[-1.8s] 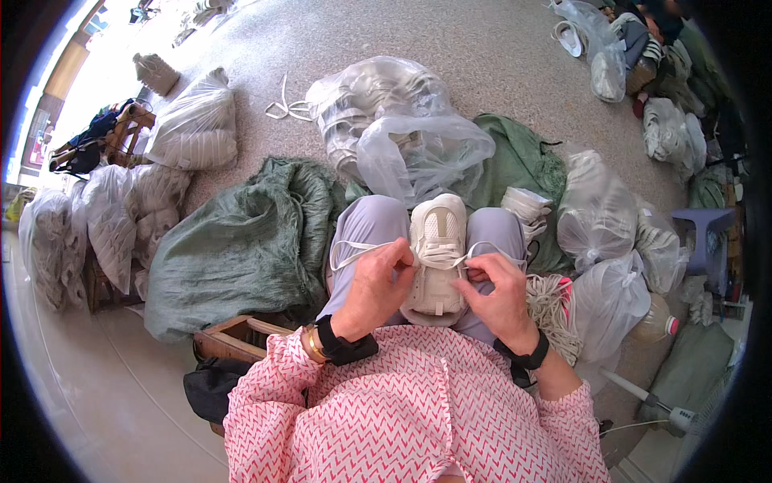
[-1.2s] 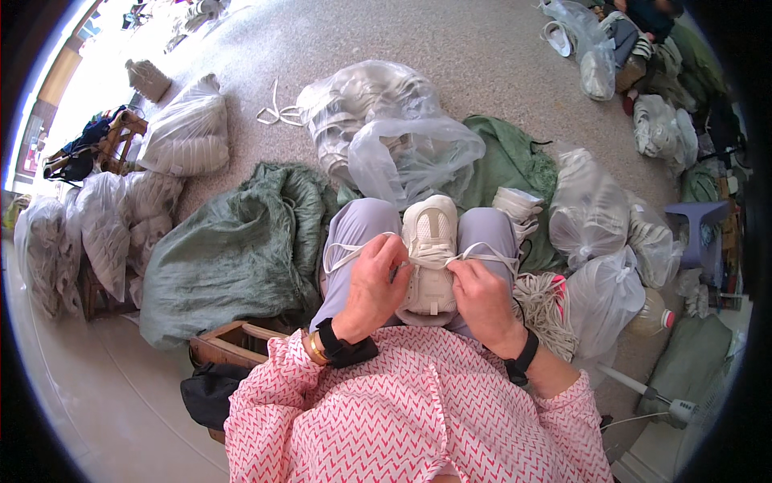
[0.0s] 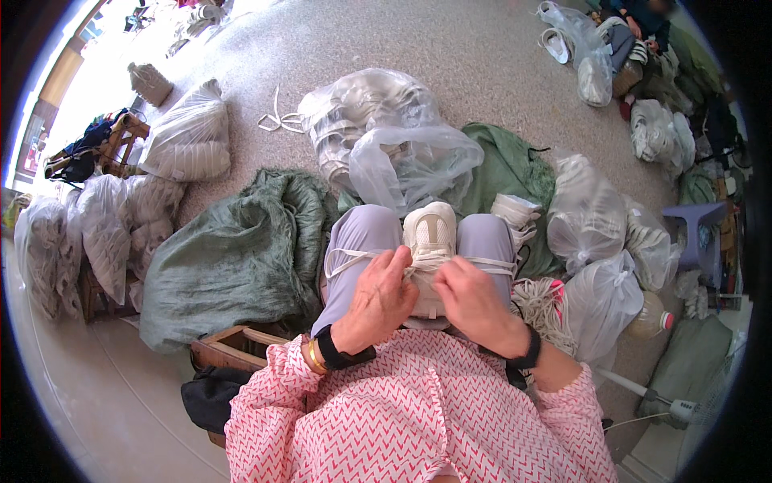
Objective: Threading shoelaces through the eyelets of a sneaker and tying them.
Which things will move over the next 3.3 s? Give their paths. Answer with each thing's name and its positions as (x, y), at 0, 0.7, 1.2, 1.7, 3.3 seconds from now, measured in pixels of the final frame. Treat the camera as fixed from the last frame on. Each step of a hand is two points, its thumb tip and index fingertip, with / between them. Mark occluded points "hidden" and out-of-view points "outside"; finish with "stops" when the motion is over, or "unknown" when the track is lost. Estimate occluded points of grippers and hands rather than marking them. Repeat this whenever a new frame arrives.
left hand: (407, 279)/(409, 266) (425, 276)/(422, 274) (285, 285)/(279, 287) (385, 270)/(380, 260) (409, 284)/(400, 282)
right hand: (441, 280)/(446, 279) (471, 303)/(474, 309) (573, 289)/(569, 294) (473, 285)/(472, 275) (468, 284)/(468, 277)

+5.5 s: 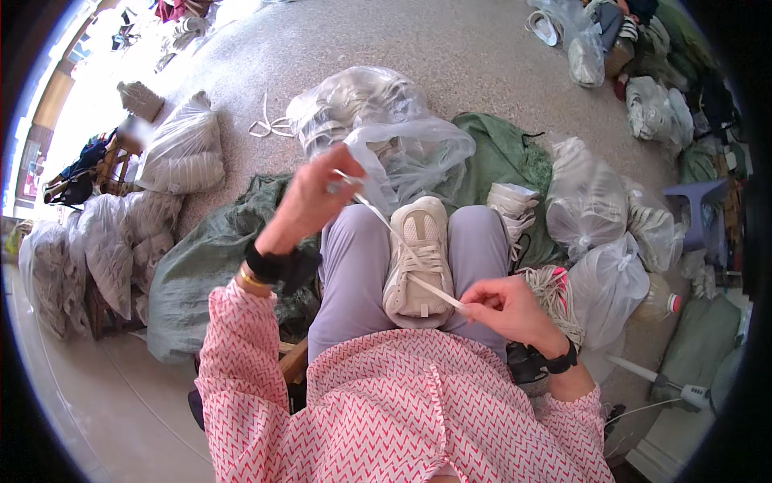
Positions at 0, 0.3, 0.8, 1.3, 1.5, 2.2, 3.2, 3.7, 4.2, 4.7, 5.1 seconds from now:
white shoelace: (419, 263) (418, 281) (418, 266) (417, 267) (414, 268) (413, 259) (414, 259) (411, 254) (410, 252) (411, 248) (414, 247)
left hand: (357, 187)/(358, 177) (445, 294)/(439, 283) (355, 248)/(340, 247) (315, 238)/(303, 249) (320, 246)/(309, 241) (403, 289)/(399, 284) (411, 280)/(402, 276) (415, 285)/(411, 272) (415, 277)/(414, 261) (416, 277)/(417, 269) (418, 271)/(417, 263)
right hand: (460, 310)/(461, 307) (467, 304)/(462, 301) (512, 311)/(507, 310) (478, 312)/(474, 309) (453, 308)/(450, 303) (438, 311)/(439, 298) (438, 308)/(434, 307) (439, 308)/(436, 306) (439, 308)/(434, 305) (440, 308)/(435, 301) (440, 277)/(442, 272)

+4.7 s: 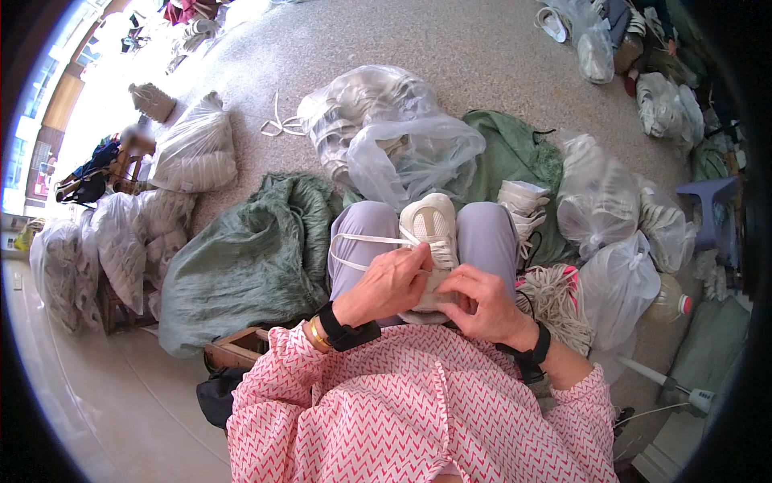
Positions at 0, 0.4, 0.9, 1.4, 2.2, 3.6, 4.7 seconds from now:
white shoelace: (419, 244) (422, 243) (428, 265) (427, 263) (441, 263) (435, 261) (432, 257)
left hand: (424, 273)/(425, 264) (426, 267)/(425, 259) (385, 264)/(383, 257) (340, 224)/(342, 221) (417, 255)/(422, 243) (408, 260)/(401, 260) (421, 287)/(419, 276)
right hand: (447, 303)/(442, 296) (448, 272)/(450, 267) (501, 285)/(504, 289) (529, 249)/(523, 256) (598, 267)/(591, 265) (492, 297)/(497, 300) (448, 279)/(450, 275)

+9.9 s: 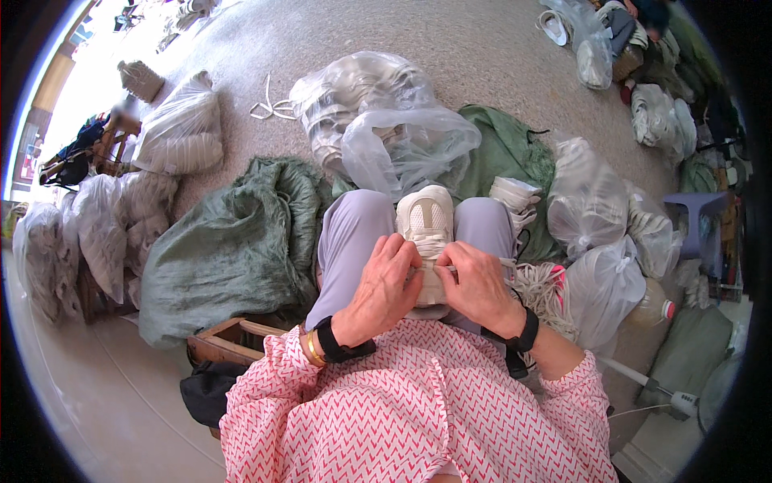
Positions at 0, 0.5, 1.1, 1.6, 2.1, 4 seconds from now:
left hand: (418, 273)/(415, 263) (418, 268)/(417, 259) (392, 259)/(395, 249) (385, 257)/(378, 253) (203, 241)/(196, 246) (366, 281)/(362, 277)
right hand: (443, 267)/(448, 263) (441, 268)/(444, 263) (449, 271)/(454, 265) (460, 271)/(461, 264) (458, 281)/(453, 264) (473, 281)/(474, 278)

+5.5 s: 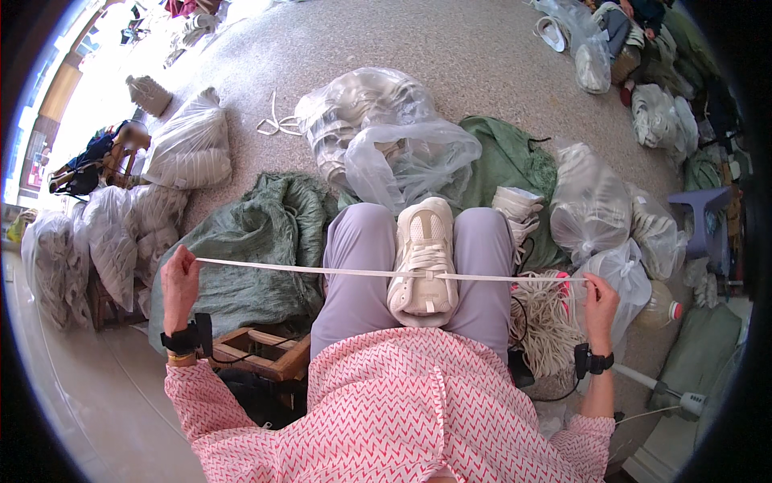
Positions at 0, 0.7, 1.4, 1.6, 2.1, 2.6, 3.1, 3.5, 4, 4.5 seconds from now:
left hand: (194, 261)/(189, 261) (188, 254)/(183, 255) (186, 193)/(184, 197) (326, 303)/(322, 300) (387, 275)/(385, 273) (387, 274)/(385, 272) (393, 269)/(387, 269) (395, 273)/(392, 271) (401, 275)/(394, 270) (406, 274)/(401, 270)
right hand: (590, 282)/(587, 275) (603, 288)/(600, 282) (588, 238)/(579, 241) (499, 293)/(491, 287) (461, 266)/(454, 260) (458, 269)/(455, 262) (448, 270)/(461, 265) (453, 271)/(460, 267) (452, 281)/(457, 274) (457, 285)/(451, 277)

